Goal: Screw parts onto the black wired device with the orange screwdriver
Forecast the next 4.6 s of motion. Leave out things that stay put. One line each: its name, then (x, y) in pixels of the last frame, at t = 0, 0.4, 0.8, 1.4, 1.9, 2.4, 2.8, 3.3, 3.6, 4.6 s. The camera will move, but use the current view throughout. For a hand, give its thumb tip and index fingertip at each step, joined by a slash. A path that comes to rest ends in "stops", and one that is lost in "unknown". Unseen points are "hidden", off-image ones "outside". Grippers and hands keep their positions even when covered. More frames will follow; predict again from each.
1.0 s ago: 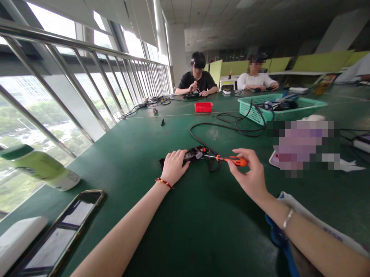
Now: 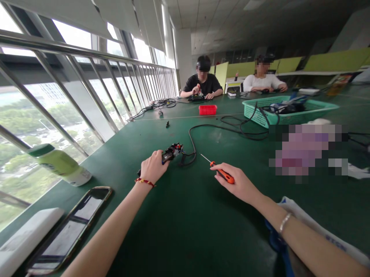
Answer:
black wired device: (165, 156) (124, 157) (123, 160) (123, 160) (156, 152) (192, 156) stops
orange screwdriver: (220, 172) (219, 173) (219, 173) (218, 173) (225, 164) stops
left hand: (168, 161)/(163, 156) (129, 158)/(122, 158) (124, 162)/(121, 158) (123, 162)/(122, 158) (156, 156)/(153, 148) (191, 156)/(191, 152) (147, 162)/(159, 152) (138, 162)/(147, 160) (142, 161)/(146, 162) (187, 165)/(189, 166)
right hand: (216, 178)/(211, 173) (215, 180)/(210, 174) (215, 179)/(210, 175) (216, 179)/(210, 175) (222, 171)/(218, 162) stops

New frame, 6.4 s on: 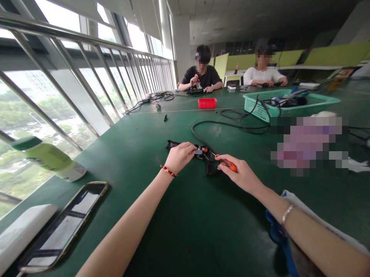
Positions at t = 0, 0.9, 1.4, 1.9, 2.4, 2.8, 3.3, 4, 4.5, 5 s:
orange screwdriver: (223, 162) (223, 162) (224, 160) (226, 159) (226, 154) (223, 155) (224, 156) (224, 157) (231, 150) (222, 154)
left hand: (193, 151)/(196, 151) (178, 150)/(180, 152) (180, 157)/(186, 153) (183, 150)/(188, 140) (186, 147)/(186, 142) (184, 147)/(182, 141) (185, 152)/(188, 140) (186, 161)/(191, 150) (188, 154)/(190, 146) (183, 155)/(189, 148)
right hand: (221, 167)/(215, 161) (220, 166)/(215, 161) (221, 164)/(216, 160) (222, 162)/(218, 159) (223, 159)/(218, 152) (221, 161)/(217, 153) (222, 163)/(217, 154) (222, 163)/(218, 154) (227, 158)/(224, 147) (219, 166)/(217, 155)

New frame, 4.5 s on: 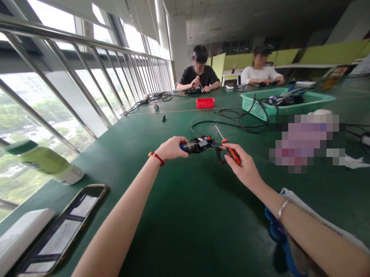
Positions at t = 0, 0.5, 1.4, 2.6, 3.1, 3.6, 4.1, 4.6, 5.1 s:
orange screwdriver: (229, 149) (220, 154) (227, 156) (225, 159) (224, 158) (228, 156) stops
left hand: (187, 155)/(189, 147) (182, 156)/(187, 148) (186, 159)/(187, 160) (197, 152)/(197, 154) (195, 155)/(193, 145) (185, 155)/(183, 144) (187, 157)/(184, 151) stops
right hand: (226, 157)/(222, 147) (218, 166)/(216, 154) (224, 163)/(220, 157) (222, 163)/(217, 162) (223, 161)/(220, 156) (229, 160)/(229, 154) stops

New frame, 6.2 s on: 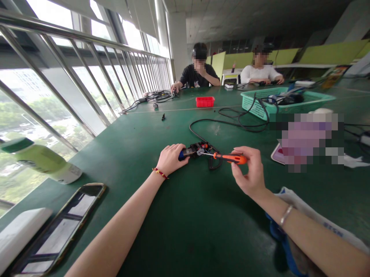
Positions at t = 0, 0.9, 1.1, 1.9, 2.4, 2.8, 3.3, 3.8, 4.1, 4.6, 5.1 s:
orange screwdriver: (226, 157) (225, 158) (223, 160) (222, 161) (222, 158) (222, 158) (222, 157) (222, 163) (221, 159) stops
right hand: (232, 164)/(234, 151) (229, 164)/(232, 153) (227, 165)/(229, 154) (226, 166)/(227, 157) (226, 165)/(230, 152) (226, 165)/(229, 153) (226, 165)/(230, 153) (224, 166)/(225, 159) (225, 165)/(227, 155) (223, 166)/(225, 159) (222, 164)/(223, 158)

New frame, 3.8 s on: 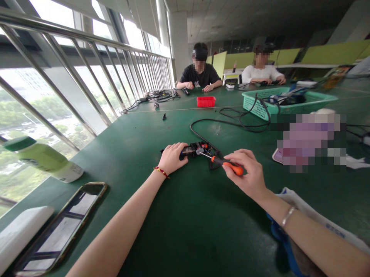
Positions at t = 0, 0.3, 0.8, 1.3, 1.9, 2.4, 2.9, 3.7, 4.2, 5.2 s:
orange screwdriver: (223, 163) (223, 159) (222, 162) (222, 160) (223, 156) (222, 159) (223, 163) (229, 159) stops
right hand: (226, 166)/(226, 159) (226, 165)/(228, 155) (225, 165)/(226, 159) (224, 164)/(225, 158) (227, 164)/(229, 152) (226, 165)/(227, 155) (225, 165)/(223, 164) (231, 158)/(228, 161) (232, 158)/(229, 160) (231, 159)/(230, 156)

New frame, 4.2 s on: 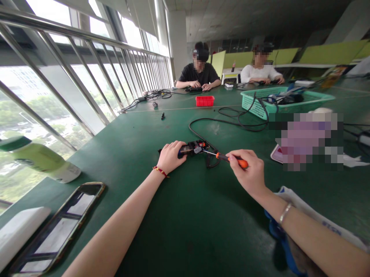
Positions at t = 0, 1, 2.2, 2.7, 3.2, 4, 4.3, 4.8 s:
right hand: (230, 157)/(227, 159) (229, 158)/(229, 155) (229, 158)/(233, 149) (227, 160)/(229, 152) (228, 158)/(230, 152) (228, 159)/(230, 154) (229, 159)/(232, 150) (228, 159)/(230, 153)

